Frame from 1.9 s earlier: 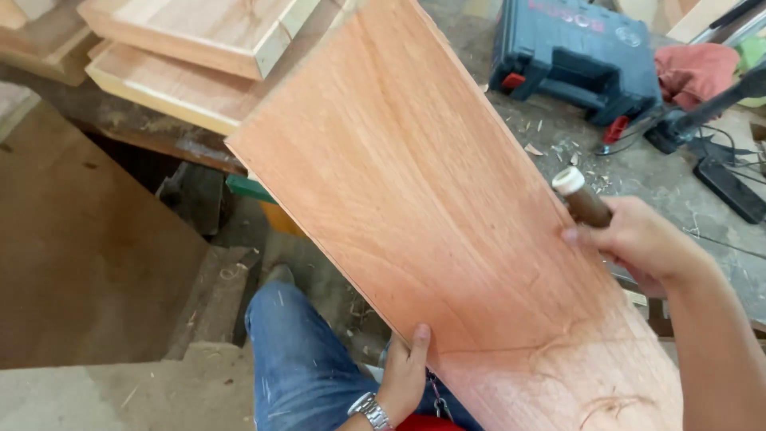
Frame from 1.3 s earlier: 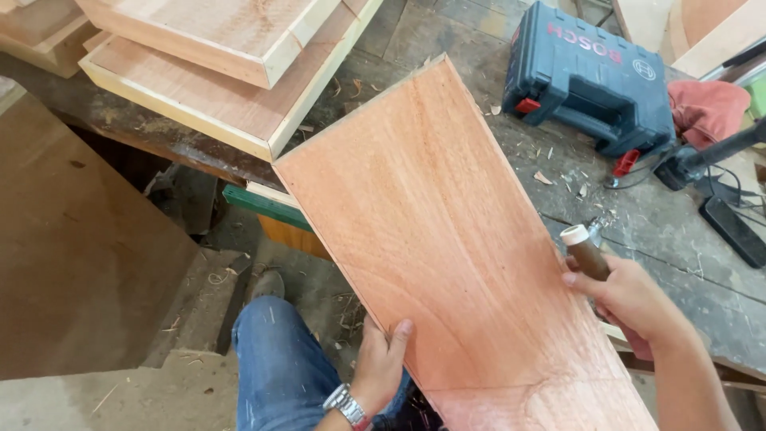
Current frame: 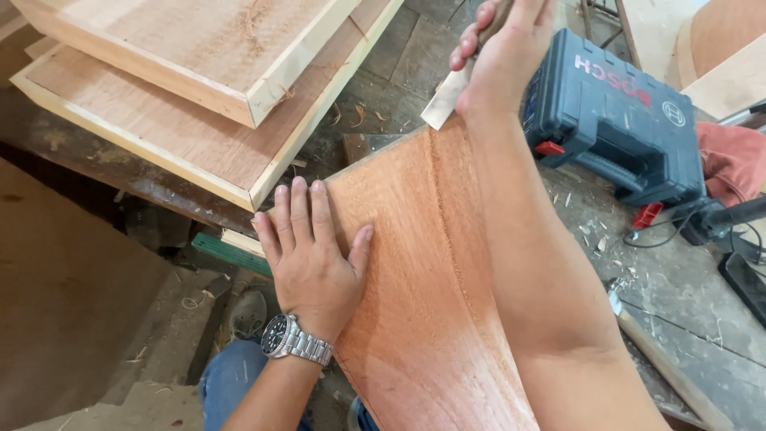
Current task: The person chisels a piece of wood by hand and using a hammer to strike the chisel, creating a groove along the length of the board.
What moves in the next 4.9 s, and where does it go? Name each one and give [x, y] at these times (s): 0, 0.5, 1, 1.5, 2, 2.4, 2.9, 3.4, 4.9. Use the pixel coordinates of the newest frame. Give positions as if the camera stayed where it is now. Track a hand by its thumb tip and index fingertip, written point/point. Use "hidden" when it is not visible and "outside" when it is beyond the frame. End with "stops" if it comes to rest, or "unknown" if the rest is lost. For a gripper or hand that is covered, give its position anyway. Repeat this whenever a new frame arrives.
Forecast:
long reddish plywood panel: [437, 323] [438, 327] [439, 327] [436, 322] [440, 322] [445, 321] [446, 322] [450, 322] [452, 319]
chisel with white-capped wooden handle: [481, 48] [471, 50] [466, 69] [462, 54] [459, 65] [464, 86] [482, 117] [483, 144] [462, 144]
left hand: [367, 226]/[315, 183] [369, 229]/[316, 186] [365, 228]/[313, 186] [365, 228]/[313, 185] [363, 226]/[308, 183] [361, 225]/[306, 184] [358, 226]/[303, 184] [355, 223]/[298, 184] [346, 215]/[293, 175]
right hand: outside outside/[494, 5] [501, 15]/[474, 12] outside/[489, 9] [502, 7]/[479, 16] [509, 29]/[480, 35] [516, 85]/[486, 70] [522, 116]/[494, 96] [500, 101]/[473, 105]

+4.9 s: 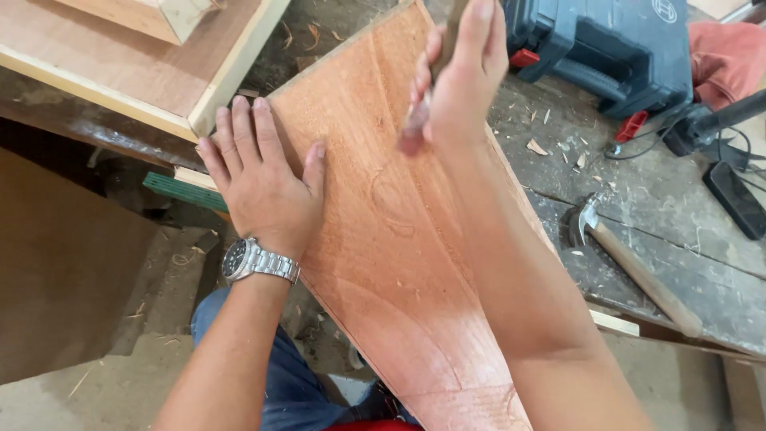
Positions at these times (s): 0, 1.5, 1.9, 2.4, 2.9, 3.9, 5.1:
long reddish plywood panel: [431, 251] [406, 261] [397, 266] [388, 265] [384, 264] [375, 269] [379, 269]
chisel with white-capped wooden handle: [443, 60] outside outside outside outside outside [315, 44]
left hand: [320, 145]/[258, 99] [296, 86]/[272, 52] [286, 91]/[265, 63] [284, 89]/[258, 63] [281, 95]/[257, 65] [261, 97]/[249, 59] [274, 80]/[246, 53]
right hand: [485, 2]/[456, 11] outside outside outside outside [287, 3]/outside [287, 58]/[313, 24]

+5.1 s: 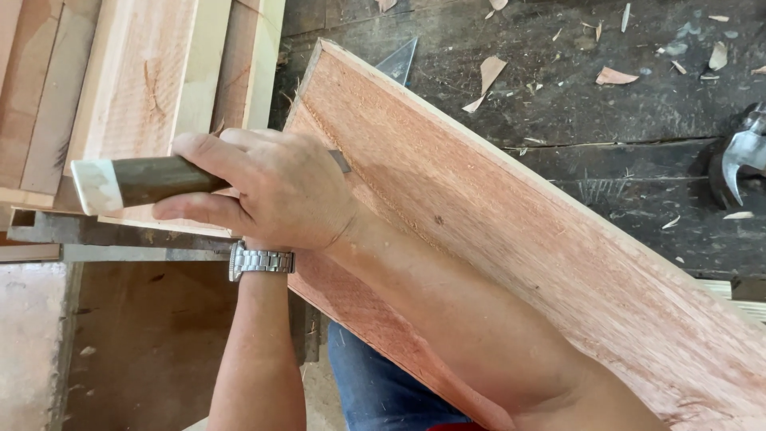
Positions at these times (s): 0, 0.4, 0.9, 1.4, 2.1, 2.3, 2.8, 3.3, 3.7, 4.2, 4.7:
long reddish plywood panel: [509, 257] [505, 257] [503, 261] [505, 265] [502, 273] [502, 276] [502, 282] [503, 282] [501, 286] [500, 292] [497, 296]
chisel with white-capped wooden handle: [195, 175] [205, 184] [213, 199] [227, 213] [244, 243] [250, 250] [268, 263] [279, 280] [291, 289] [309, 307] [319, 322]
left hand: [291, 156]/[268, 150] [286, 156]/[264, 155] [286, 152]/[267, 159] [284, 148]/[269, 162] [291, 133]/[279, 162] [293, 137]/[278, 163] [299, 139]/[279, 164] [299, 139]/[280, 163] [296, 137]/[278, 163] [298, 143]/[278, 165] [294, 145]/[277, 166]
right hand: [164, 221]/[190, 156] [175, 227]/[195, 162] [184, 243]/[206, 174] [202, 257]/[223, 189] [228, 285]/[247, 222] [233, 291]/[251, 229] [247, 305]/[264, 241] [267, 316]/[277, 259] [272, 333]/[284, 276] [292, 353]/[314, 284] [305, 367]/[323, 299]

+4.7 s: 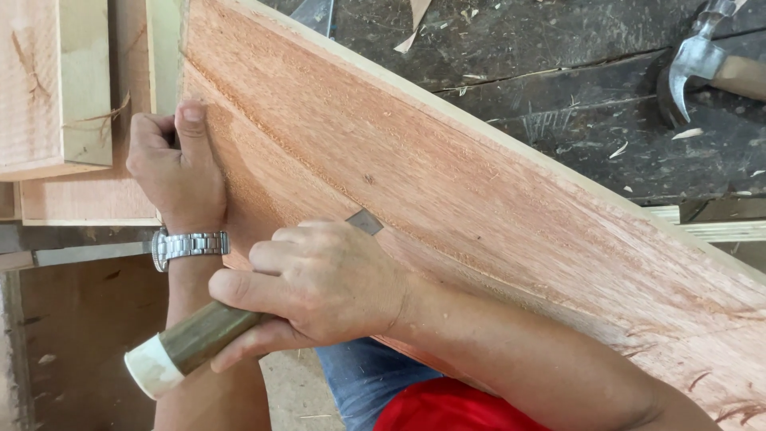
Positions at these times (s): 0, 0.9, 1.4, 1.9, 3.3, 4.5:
long reddish plywood panel: [457, 242] [457, 243] [459, 247] [459, 248] [457, 255] [448, 266]
chisel with white-capped wooden handle: [236, 316] [258, 331] [273, 339] [293, 346] [329, 368] [473, 291]
left hand: [194, 106]/[185, 134] [193, 106]/[186, 141] [195, 108]/[186, 143] [192, 108]/[184, 146] [184, 121]/[176, 151] [173, 129]/[167, 147]
right hand: [226, 369]/[236, 290] [248, 383]/[261, 306] [262, 395]/[276, 316] [286, 403]/[299, 327] [326, 419]/[337, 347] [382, 424]/[388, 376]

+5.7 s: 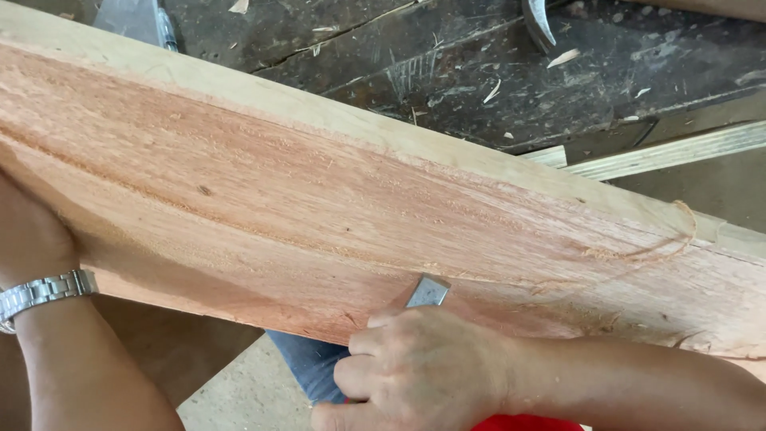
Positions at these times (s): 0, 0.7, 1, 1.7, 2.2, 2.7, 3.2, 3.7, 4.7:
long reddish plywood panel: [383, 245] [378, 250] [383, 247] [346, 219] [255, 187] [224, 173] [236, 167] [239, 167] [242, 156]
chisel with white-capped wooden handle: [427, 295] [441, 297] [461, 295] outside outside outside outside outside outside
left hand: outside/[41, 145] [15, 170]/[53, 165] [36, 182]/[65, 183] [139, 71]/[187, 98] [18, 38]/[97, 68] outside/[77, 55] outside/[82, 51] stops
right hand: [345, 425]/[346, 417] outside/[373, 413] [387, 429]/[387, 418] outside unknown

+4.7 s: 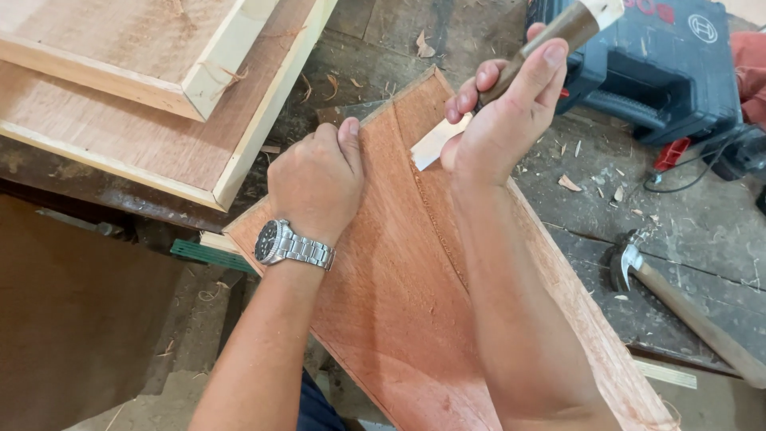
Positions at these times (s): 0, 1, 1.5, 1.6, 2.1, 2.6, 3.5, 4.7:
long reddish plywood panel: [439, 311] [440, 296] [440, 302] [440, 303] [442, 298] [440, 298] [448, 296] [438, 305]
chisel with white-capped wooden handle: [511, 74] [523, 94] [537, 150] [544, 171] [527, 95] [528, 141] [613, 175] [555, 255]
left hand: [352, 122]/[339, 154] [352, 122]/[339, 157] [349, 122]/[335, 156] [348, 122]/[334, 157] [350, 120]/[336, 156] [344, 117]/[331, 153] [411, 230]/[409, 185] [352, 232]/[332, 188]
right hand: [566, 55]/[535, 27] [576, 75]/[541, 51] [589, 143]/[550, 119] [598, 168]/[564, 137] [583, 78]/[542, 59] [577, 131]/[538, 106] [697, 177]/[629, 143] [598, 260]/[556, 224]

